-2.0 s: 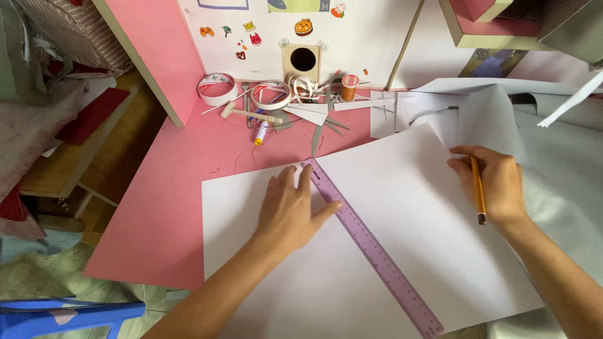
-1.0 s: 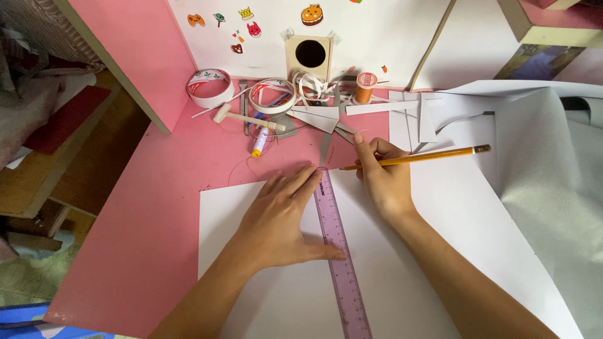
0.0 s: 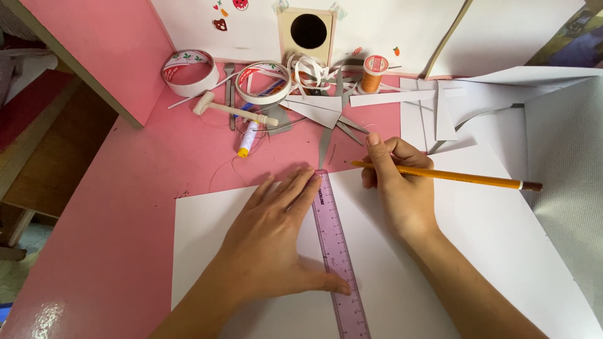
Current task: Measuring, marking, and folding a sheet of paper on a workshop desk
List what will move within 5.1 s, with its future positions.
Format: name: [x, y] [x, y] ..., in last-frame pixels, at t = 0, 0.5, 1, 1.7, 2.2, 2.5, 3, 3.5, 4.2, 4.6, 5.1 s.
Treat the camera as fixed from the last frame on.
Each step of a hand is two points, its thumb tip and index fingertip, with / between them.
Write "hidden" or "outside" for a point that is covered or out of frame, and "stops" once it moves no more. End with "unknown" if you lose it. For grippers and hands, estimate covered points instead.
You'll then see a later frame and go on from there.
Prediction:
translucent purple ruler: [340, 273] [340, 272] [341, 274] [349, 295] [351, 308] [352, 314] [352, 317] [352, 326] stops
orange pencil: [445, 175] [444, 173] [447, 171] [443, 170] [440, 195] outside outside outside outside outside outside
left hand: [349, 296]/[318, 174] [349, 301]/[319, 173] [347, 302]/[320, 175] [348, 301]/[317, 177] [347, 299]/[321, 180] [349, 303]/[317, 184] [344, 297]/[320, 188] [343, 301]/[324, 192] [340, 296]/[321, 193] [340, 297]/[329, 193] [341, 299]/[327, 195]
right hand: [372, 136]/[375, 170] [364, 140]/[383, 171] [365, 139]/[380, 170] [360, 140]/[378, 168] [368, 157]/[344, 183] outside outside outside outside outside outside

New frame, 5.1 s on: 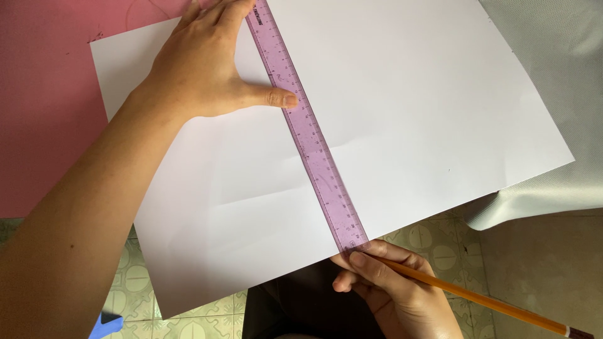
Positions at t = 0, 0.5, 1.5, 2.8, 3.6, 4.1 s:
orange pencil: [471, 297] [470, 296] [473, 299] [464, 299] [462, 294] [459, 296]

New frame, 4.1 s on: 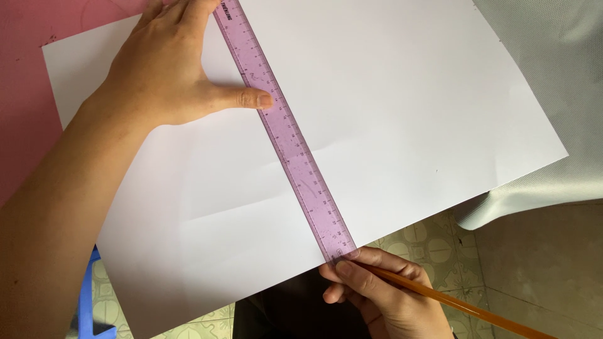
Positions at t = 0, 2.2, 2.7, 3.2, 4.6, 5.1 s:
translucent purple ruler: [282, 127] [282, 128] [271, 153] [225, 294] [339, 64] [306, 74]
orange pencil: [454, 302] hidden [431, 287] outside [524, 232] [512, 205]
large white paper sheet: [296, 125] [296, 125] [299, 141] [321, 123] [178, 114] [163, 122]
left hand: [266, 107]/outside [267, 103]/outside [238, 43]/outside [56, 1]/outside [222, 228]/[205, 226] [270, 184]/[257, 120]

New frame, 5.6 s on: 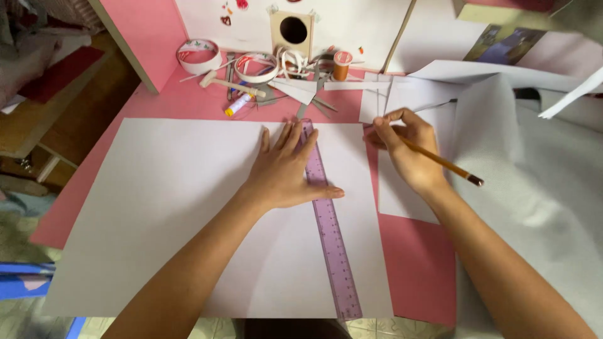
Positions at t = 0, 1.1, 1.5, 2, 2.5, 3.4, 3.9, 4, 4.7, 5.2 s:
translucent purple ruler: [327, 215] [361, 198] [364, 189] [365, 180] [365, 175] [367, 177] [367, 180] [367, 180] [366, 194] [367, 196]
orange pencil: [433, 157] [446, 125] [451, 115] [457, 116] [459, 116] [458, 116] [448, 125] [451, 128] [459, 161] [456, 158]
left hand: [344, 195]/[317, 131] [366, 202]/[354, 122] [371, 195]/[357, 116] [372, 195]/[359, 114] [372, 205]/[361, 114] [372, 209]/[361, 114] [372, 210]/[360, 115] [372, 208]/[360, 116] stops
right hand: [376, 119]/[374, 123] [388, 96]/[393, 121] [397, 97]/[398, 116] [402, 95]/[410, 120] [403, 96]/[406, 118] [405, 94]/[406, 117] [385, 108]/[384, 125] [370, 122]/[385, 128] [380, 172]/[407, 178] [376, 169]/[403, 180]

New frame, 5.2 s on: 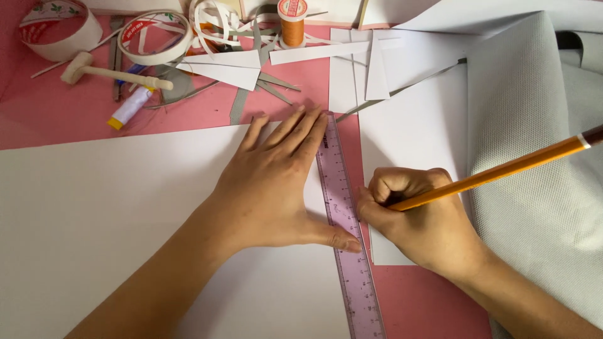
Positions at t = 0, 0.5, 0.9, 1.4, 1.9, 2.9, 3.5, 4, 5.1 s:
translucent purple ruler: [349, 240] [349, 242] [350, 243] [350, 241] [348, 243] [346, 241] [347, 266] [347, 266] [296, 330]
orange pencil: [490, 174] [489, 175] [487, 176] [482, 178] [480, 179] [487, 191] [520, 195] [515, 196] [512, 201]
large white paper sheet: [155, 247] [155, 247] [155, 247] [155, 247] [155, 247] [155, 247] [142, 252] [147, 237] [98, 284]
left hand: [357, 253]/[323, 114] [357, 252]/[322, 115] [357, 253]/[323, 115] [358, 251]/[323, 115] [355, 257]/[321, 116] [354, 245]/[323, 123] [289, 117]/[255, 122] [290, 81]/[255, 98] [292, 315]/[290, 195]
right hand: [358, 192]/[402, 213] [359, 194]/[404, 213] [359, 193]/[402, 213] [362, 192]/[404, 215] [360, 196]/[399, 217] [362, 173]/[378, 199] [391, 134]/[389, 188] [399, 132]/[379, 178] [398, 149]/[377, 180]

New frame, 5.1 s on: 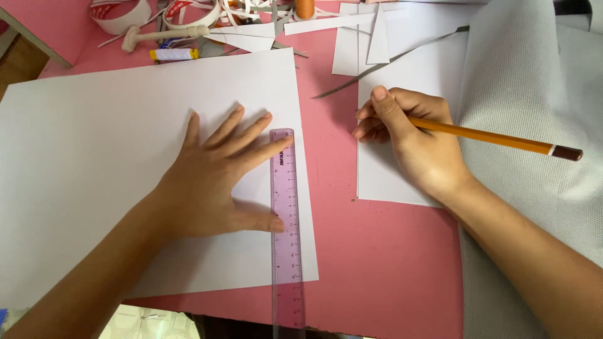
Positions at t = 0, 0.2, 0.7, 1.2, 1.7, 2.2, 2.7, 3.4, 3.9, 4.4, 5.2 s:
translucent purple ruler: [286, 237] [303, 240] [295, 249] [293, 255] stops
orange pencil: [471, 134] [469, 134] [460, 132] [457, 129] [454, 127] [453, 126] [453, 125] [405, 118] stops
left hand: [287, 231]/[290, 137] [296, 237]/[298, 143] [295, 276]/[297, 167] [299, 287]/[294, 176] [303, 287]/[298, 174] [301, 286]/[295, 169] [302, 284]/[292, 164] [303, 283]/[288, 160] stops
right hand: [375, 91]/[362, 123] [373, 90]/[360, 122] [370, 91]/[358, 123] [368, 89]/[357, 121] [369, 87]/[358, 120] [368, 86]/[356, 119] [366, 87]/[358, 116] [311, 129]/[339, 150] stops

